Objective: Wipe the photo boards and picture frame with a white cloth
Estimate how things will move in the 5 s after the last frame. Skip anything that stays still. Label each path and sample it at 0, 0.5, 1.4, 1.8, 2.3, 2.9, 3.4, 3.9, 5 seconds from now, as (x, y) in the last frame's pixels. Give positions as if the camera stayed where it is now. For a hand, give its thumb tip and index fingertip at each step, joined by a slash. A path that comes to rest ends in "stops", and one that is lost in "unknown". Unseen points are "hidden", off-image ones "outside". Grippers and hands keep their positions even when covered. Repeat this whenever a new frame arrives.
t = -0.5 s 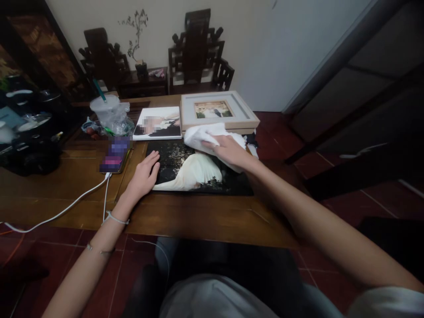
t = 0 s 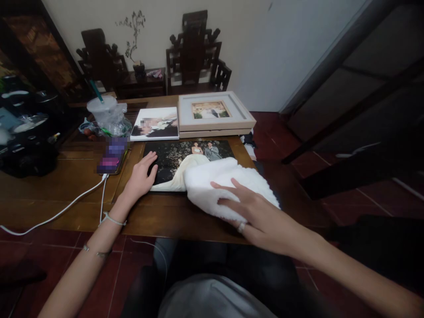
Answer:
white cloth: (227, 188) (215, 142) (215, 171) (206, 142) (207, 185) (194, 156) (191, 174) (184, 146) (182, 154)
left hand: (157, 165)/(160, 157) (157, 166)/(160, 157) (157, 165)/(161, 157) (157, 165)/(161, 158) (157, 166)/(161, 157) (156, 165)/(159, 156) (156, 165)/(160, 157) (156, 166)/(161, 157) (144, 154)/(150, 143)
right hand: (234, 217)/(209, 207) (216, 148)/(210, 150) (218, 189)/(201, 187) (195, 153)/(187, 152) (210, 216)/(188, 209) (187, 175)/(173, 166) (193, 193)/(181, 192) (176, 163)/(164, 155) (171, 174)/(158, 165)

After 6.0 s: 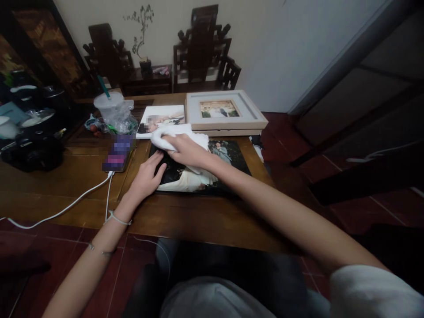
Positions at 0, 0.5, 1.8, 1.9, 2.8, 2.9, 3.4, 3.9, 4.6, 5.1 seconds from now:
white cloth: (179, 140) (206, 140) (229, 141) (230, 144) (221, 140) (222, 142) (225, 193) (206, 144) (200, 163) (197, 163)
right hand: (171, 151)/(161, 149) (211, 154)/(196, 154) (235, 159)/(215, 157) (237, 165)/(215, 161) (226, 156)/(210, 157) (223, 160)/(205, 157) (243, 227)/(206, 217) (206, 161)/(186, 155) (212, 179)/(193, 184) (196, 185)/(173, 177)

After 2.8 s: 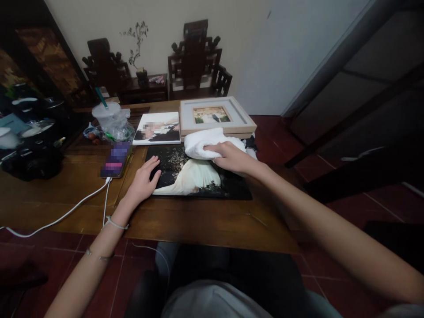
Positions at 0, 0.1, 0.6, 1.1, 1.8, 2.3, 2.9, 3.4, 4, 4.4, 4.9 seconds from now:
white cloth: (212, 145) (213, 146) (217, 195) (198, 149) (192, 167) (191, 167) (206, 151) (182, 178) (230, 172) (201, 151) (292, 169)
large wedding photo board with white back and stand: (197, 171) (197, 171) (197, 171) (197, 171) (197, 171) (197, 171) (197, 171) (197, 171) (199, 171) (192, 159) (246, 128)
left hand: (160, 170)/(163, 162) (160, 170)/(163, 162) (160, 170)/(163, 162) (160, 171)/(163, 162) (160, 171)/(162, 162) (156, 169)/(163, 160) (155, 169)/(160, 157) (147, 160)/(152, 151) (152, 157)/(152, 147) (112, 115)/(123, 75) (177, 167)/(169, 160)
right hand: (218, 160)/(203, 161) (216, 164)/(198, 161) (234, 227)/(200, 219) (199, 165)/(181, 160) (204, 182)/(187, 187) (190, 189)/(169, 181) (204, 166)/(187, 163) (194, 203)/(167, 207) (218, 198)/(206, 188) (187, 179)/(171, 173) (277, 129)/(286, 123)

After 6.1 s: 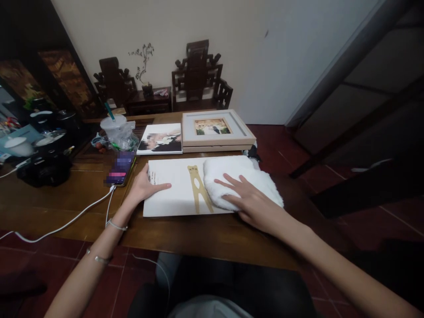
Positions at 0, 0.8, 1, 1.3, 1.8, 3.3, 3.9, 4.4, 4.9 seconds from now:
white cloth: (238, 181) (234, 163) (226, 167) (226, 174) (225, 165) (232, 193) (217, 155) (235, 205) (210, 170)
left hand: (169, 185)/(157, 167) (165, 182)/(163, 170) (165, 182)/(162, 171) (162, 181)/(161, 173) (164, 182)/(162, 170) (161, 176)/(161, 166) (161, 177)/(162, 167) (161, 177)/(161, 167) (157, 177)/(161, 166)
right hand: (245, 206)/(220, 202) (236, 179)/(218, 179) (227, 182)/(207, 179) (229, 193)/(206, 189) (235, 179)/(210, 178) (252, 215)/(220, 213) (226, 165)/(206, 161) (259, 231)/(225, 227) (207, 190)/(187, 181)

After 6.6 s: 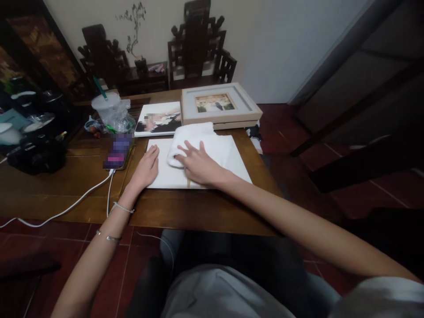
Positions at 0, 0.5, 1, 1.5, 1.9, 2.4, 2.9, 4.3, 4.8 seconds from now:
white cloth: (195, 147) (198, 173) (190, 164) (190, 149) (172, 166) (188, 141) hidden (242, 176) (224, 138)
left hand: (157, 158)/(162, 148) (156, 160)/(161, 148) (156, 160)/(160, 149) (157, 160)/(161, 149) (141, 142)/(150, 136) (162, 159)/(167, 153) stops
right hand: (191, 165)/(176, 158) (199, 193)/(180, 191) (183, 188)/(170, 184) (186, 166)/(170, 161) (168, 191)/(156, 190) (184, 155)/(171, 154) unknown

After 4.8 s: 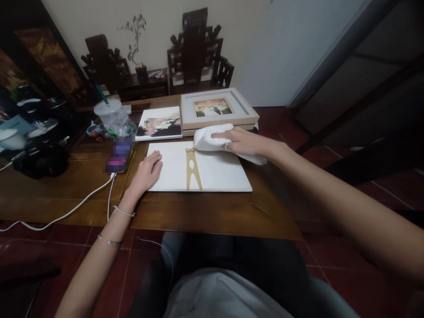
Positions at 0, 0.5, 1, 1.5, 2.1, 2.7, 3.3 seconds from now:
white cloth: (222, 141) (235, 177) (217, 145) (226, 192) (203, 150) (203, 170) (202, 181)
right hand: (226, 145)/(208, 141) (259, 199)/(229, 198) (219, 151)/(201, 147) (242, 221)/(206, 211) (198, 165)/(181, 159) (206, 190)/(183, 180) (202, 208)/(180, 201)

